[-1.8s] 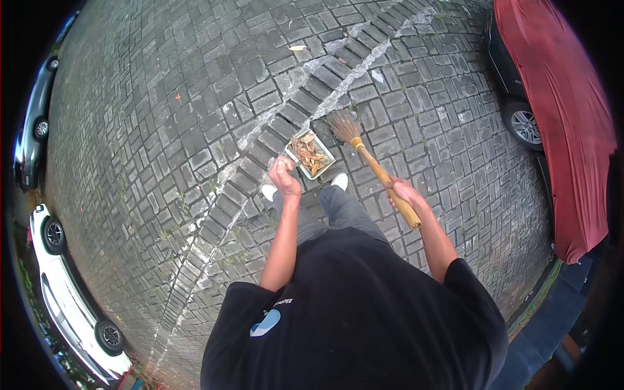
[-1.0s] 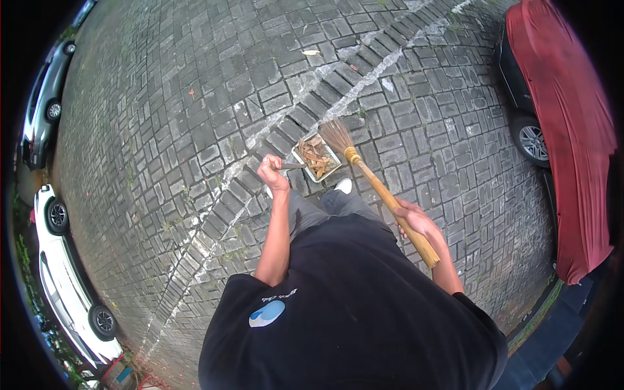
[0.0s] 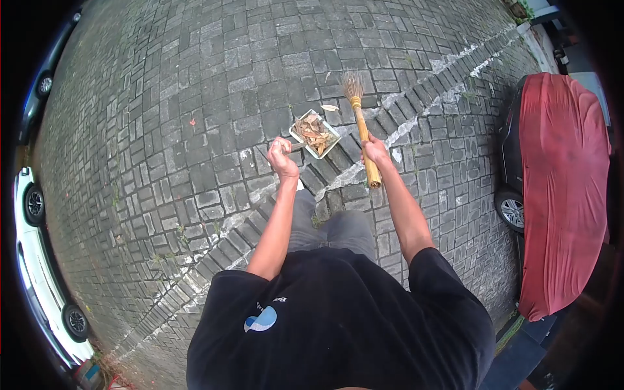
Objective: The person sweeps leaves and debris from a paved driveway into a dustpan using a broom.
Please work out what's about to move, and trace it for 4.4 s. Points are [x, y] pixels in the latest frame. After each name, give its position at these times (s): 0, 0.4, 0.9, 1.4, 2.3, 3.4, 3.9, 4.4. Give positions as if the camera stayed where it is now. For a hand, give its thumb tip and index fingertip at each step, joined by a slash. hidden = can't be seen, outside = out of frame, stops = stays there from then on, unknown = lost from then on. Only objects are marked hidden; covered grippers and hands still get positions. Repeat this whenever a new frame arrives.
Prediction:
stick broom with wooden handle: [363, 129] [361, 139] [402, 114] [369, 138] [335, 175] [373, 172] [369, 173] [339, 172]
long-handled white dustpan: [315, 135] [322, 110] [355, 101] [326, 121] [288, 142] [287, 142] [268, 130] [256, 156]
left hand: [275, 142]/[286, 151] [291, 98]/[300, 108] [296, 96]/[306, 106] [264, 127]/[276, 137] [230, 136]/[243, 142] [240, 270]/[235, 275] [255, 243]/[248, 251] [227, 270]/[225, 280]
right hand: [364, 142]/[366, 135] [370, 148]/[365, 149] [409, 130]/[408, 123] [373, 151]/[372, 145] [357, 188]/[352, 182] [381, 201]/[385, 190] [377, 203]/[382, 189] [350, 197]/[354, 184]

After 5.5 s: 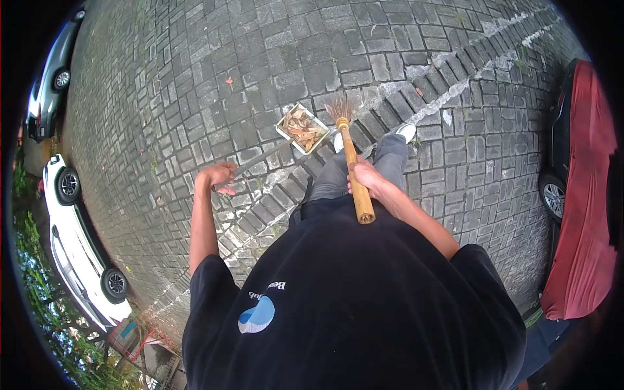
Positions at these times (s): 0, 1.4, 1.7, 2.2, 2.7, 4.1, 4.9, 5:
stick broom with wooden handle: [350, 154] [408, 157] [448, 147] [474, 124] [504, 143] [498, 139] [450, 58] [441, 42]
long-handled white dustpan: [302, 129] [325, 111] [374, 81] [447, 91] [472, 89] [441, 94] [376, 32] [368, 13]
left hand: [235, 175]/[236, 176] [238, 149]/[251, 154] [278, 108]/[287, 116] [407, 61]/[402, 75] [453, 57]/[444, 70] [397, 57]/[391, 72] [285, 32]/[296, 45] [285, 17]/[298, 31]
right hand: [353, 166]/[351, 160] [430, 180]/[424, 162] [463, 182]/[459, 166] [469, 139]/[472, 132] [513, 169]/[506, 161] [501, 160]/[497, 150] [452, 81]/[457, 72] [442, 60]/[446, 53]

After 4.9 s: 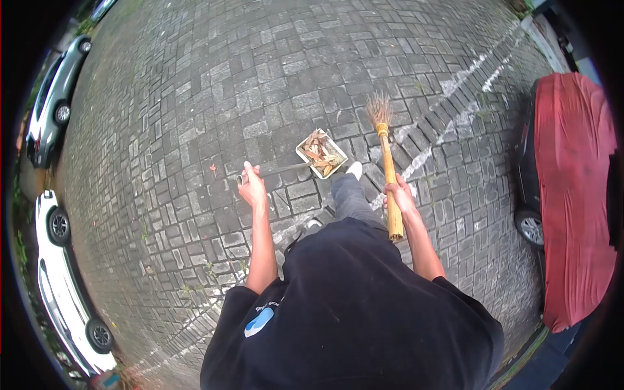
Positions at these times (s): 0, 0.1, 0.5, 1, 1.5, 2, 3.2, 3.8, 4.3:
stick broom with wooden handle: [388, 163] [382, 145] [355, 121] [341, 104] [317, 125] [313, 104] [285, 90] [276, 125] [281, 128]
long-handled white dustpan: [321, 154] [314, 135] [312, 94] [295, 92] [268, 100] [259, 106] [243, 102] [245, 109] [239, 116]
left hand: [247, 164]/[257, 173] [247, 148]/[258, 159] [269, 91]/[272, 103] [259, 77]/[262, 88] [235, 91]/[237, 103] [241, 88]/[241, 101] [223, 102]/[226, 110] [213, 122]/[218, 132] [205, 133]/[212, 143]
right hand: [387, 187]/[396, 172] [381, 166]/[388, 153] [354, 132]/[353, 130] [347, 127]/[354, 118] [318, 137]/[321, 135] [315, 121]/[320, 116] [296, 91]/[297, 96] [290, 138]/[289, 127] [301, 151]/[305, 134]

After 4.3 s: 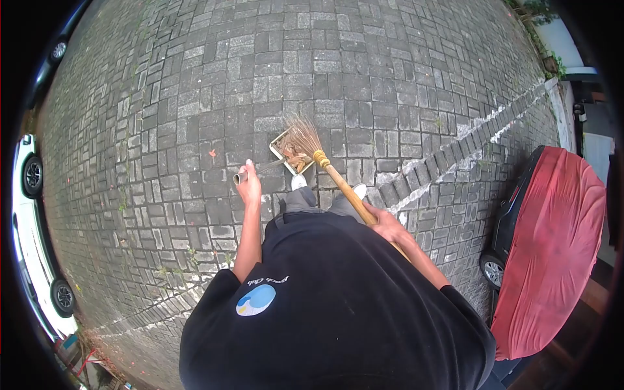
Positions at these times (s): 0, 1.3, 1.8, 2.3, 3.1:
stick broom with wooden handle: [344, 188] [197, 162] [192, 156] [191, 142] [222, 90]
long-handled white dustpan: [293, 151] [193, 207] [177, 188] [177, 180] [180, 135]
small reddish leaf: [213, 153] [213, 153] [198, 158] [172, 170] hidden
left hand: [248, 161]/[253, 174] [166, 232]/[178, 231] [157, 223]/[168, 223] [155, 219]/[166, 220] [137, 185]/[149, 186]
right hand: [365, 227]/[367, 202] [211, 169]/[207, 156] [199, 152]/[204, 153] [205, 148]/[205, 140] [253, 107]/[254, 104]

